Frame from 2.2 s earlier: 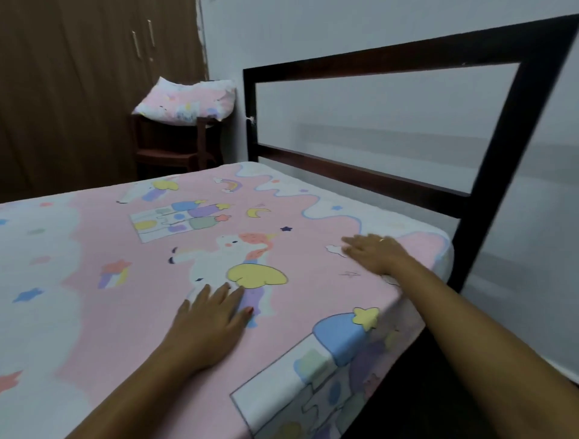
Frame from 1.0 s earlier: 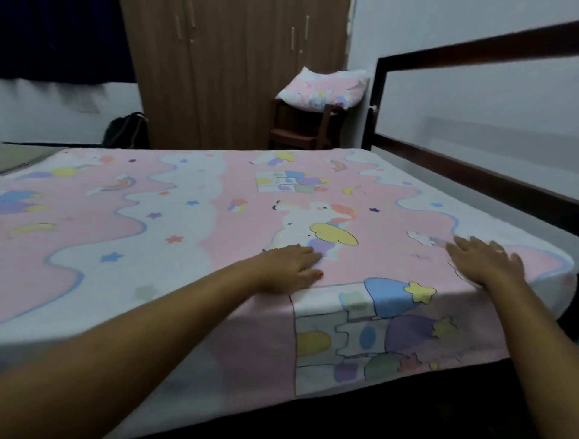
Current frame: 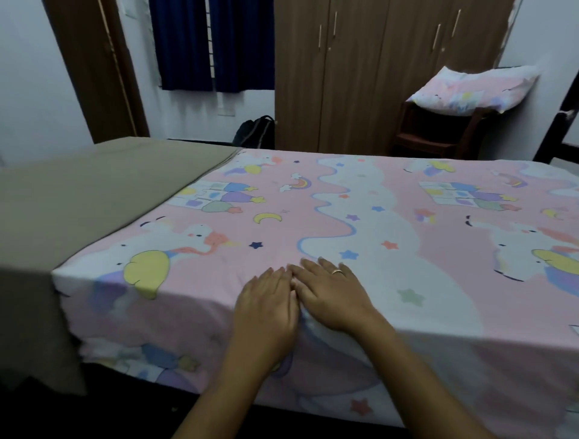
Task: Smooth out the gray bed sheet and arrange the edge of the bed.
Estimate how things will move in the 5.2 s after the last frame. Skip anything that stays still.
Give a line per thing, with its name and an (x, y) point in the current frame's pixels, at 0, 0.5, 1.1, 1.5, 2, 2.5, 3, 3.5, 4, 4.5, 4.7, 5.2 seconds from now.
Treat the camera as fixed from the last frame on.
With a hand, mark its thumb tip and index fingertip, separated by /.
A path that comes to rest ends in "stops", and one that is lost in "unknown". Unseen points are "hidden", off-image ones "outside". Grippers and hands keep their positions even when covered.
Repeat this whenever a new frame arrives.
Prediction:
left hand: (291, 294)/(291, 285) (159, 278)/(166, 260) (142, 287)/(132, 314) (189, 271)/(201, 260) (181, 261)/(178, 272) (218, 289)/(225, 261) (278, 251)/(277, 228) (464, 325)/(439, 282) (555, 322)/(545, 284) (544, 316)/(518, 281) (545, 319)/(520, 282) (451, 280)/(437, 245)
right hand: (293, 279)/(287, 261) (222, 274)/(224, 253) (242, 214)/(230, 225) (211, 352)/(205, 346) (202, 324)/(198, 293) (224, 334)/(223, 286) (291, 268)/(297, 253) (515, 318)/(518, 294) (570, 284)/outside outside outside (531, 268)/(543, 254)

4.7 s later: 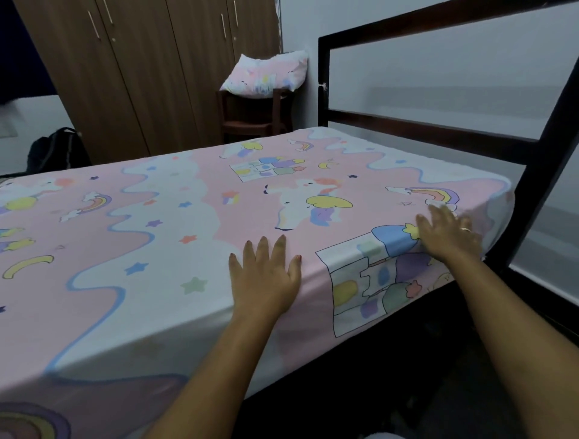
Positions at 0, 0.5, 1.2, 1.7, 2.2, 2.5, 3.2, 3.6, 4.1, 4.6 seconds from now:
left hand: (295, 255)/(280, 232) (224, 254)/(210, 226) (148, 271)/(140, 255) (130, 296)/(136, 289) outside unknown
right hand: (417, 216)/(430, 208) (279, 219)/(291, 203) (167, 269)/(175, 249) (171, 268)/(187, 265) outside unknown

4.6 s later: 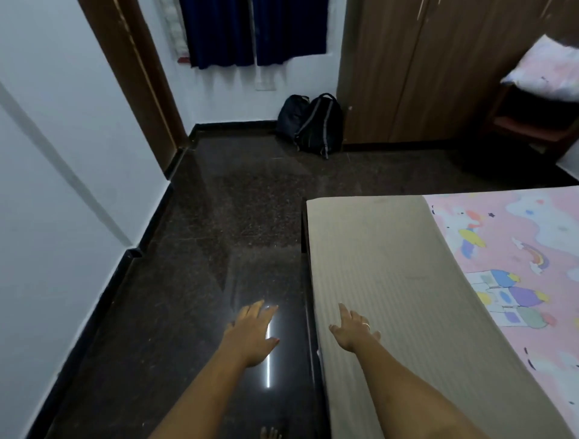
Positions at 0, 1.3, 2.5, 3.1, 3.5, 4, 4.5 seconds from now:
gray striped bed sheet: (407, 312) (407, 312) (371, 266) (371, 269) (369, 274) (370, 257) (373, 274)
left hand: (280, 335)/(277, 300) (333, 192)/(348, 187) (368, 200)/(378, 203) (374, 195)/(384, 199) (368, 191)/(375, 196) (364, 194)/(370, 196) (375, 190)/(380, 196)
right hand: (331, 323)/(343, 302) (351, 242)/(368, 246) (354, 204)/(366, 206) (372, 205)/(381, 211) (374, 233)/(386, 248) (340, 190)/(344, 194) (382, 228)/(391, 243)

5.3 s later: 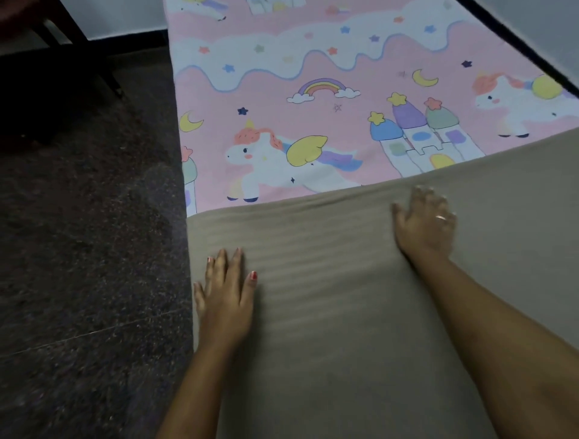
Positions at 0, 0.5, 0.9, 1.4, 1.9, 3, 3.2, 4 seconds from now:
gray striped bed sheet: (416, 303) (414, 305) (416, 313) (408, 314) (401, 330) (424, 350) (429, 354) (452, 350)
left hand: (250, 270)/(236, 245) (198, 296)/(188, 270) (199, 318)/(191, 299) (149, 348)/(148, 322) (149, 380)/(155, 350) unknown
right hand: (396, 204)/(419, 191) (211, 240)/(211, 210) (317, 262)/(340, 245) (274, 235)/(291, 216) (172, 317)/(177, 287) unknown

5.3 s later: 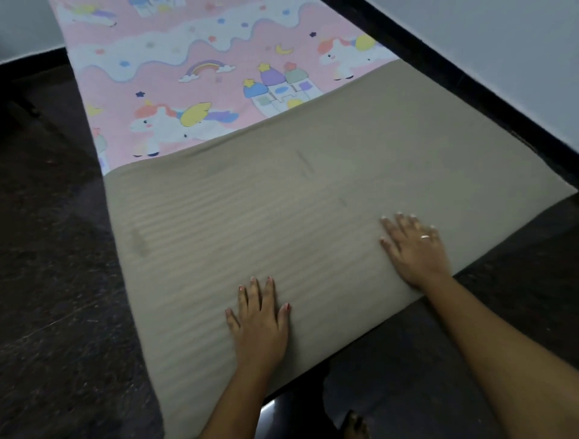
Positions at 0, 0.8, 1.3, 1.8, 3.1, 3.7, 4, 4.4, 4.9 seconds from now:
left hand: (284, 300)/(267, 274) (402, 225)/(370, 225) (419, 199)/(393, 198) (444, 177)/(417, 179) (415, 144)/(391, 139) (363, 152)/(335, 152) (345, 170)/(318, 167) (284, 186)/(259, 190) (282, 185)/(258, 184)
right hand: (383, 237)/(386, 216) (465, 191)/(463, 179) (441, 193)/(432, 181) (458, 186)/(448, 172) (428, 171)/(416, 159) (351, 189)/(338, 181) (448, 117)/(450, 106) (302, 188)/(293, 175) (366, 127)/(367, 116)

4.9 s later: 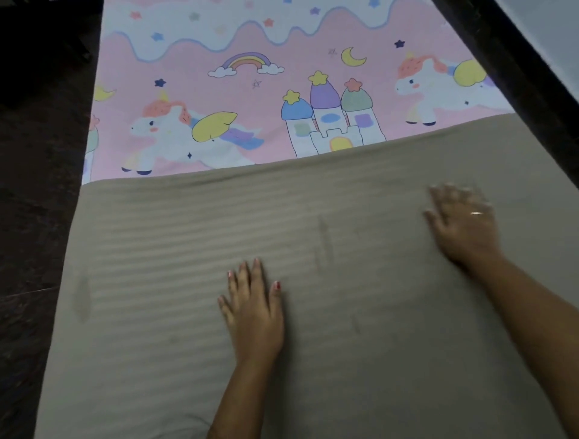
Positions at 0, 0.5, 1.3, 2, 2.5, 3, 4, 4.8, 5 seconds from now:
left hand: (274, 286)/(252, 257) (224, 234)/(198, 220) (344, 201)/(313, 181) (439, 196)/(422, 167) (447, 192)/(421, 167) (446, 193)/(421, 167) (468, 258)/(449, 235) (508, 347)/(487, 313) (529, 382)/(503, 341)
right hand: (429, 211)/(436, 190) (221, 246)/(214, 240) (343, 174)/(337, 157) (527, 133)/(536, 120) (512, 149)/(509, 134) (489, 144)/(495, 125) (470, 251)/(465, 229) outside outside

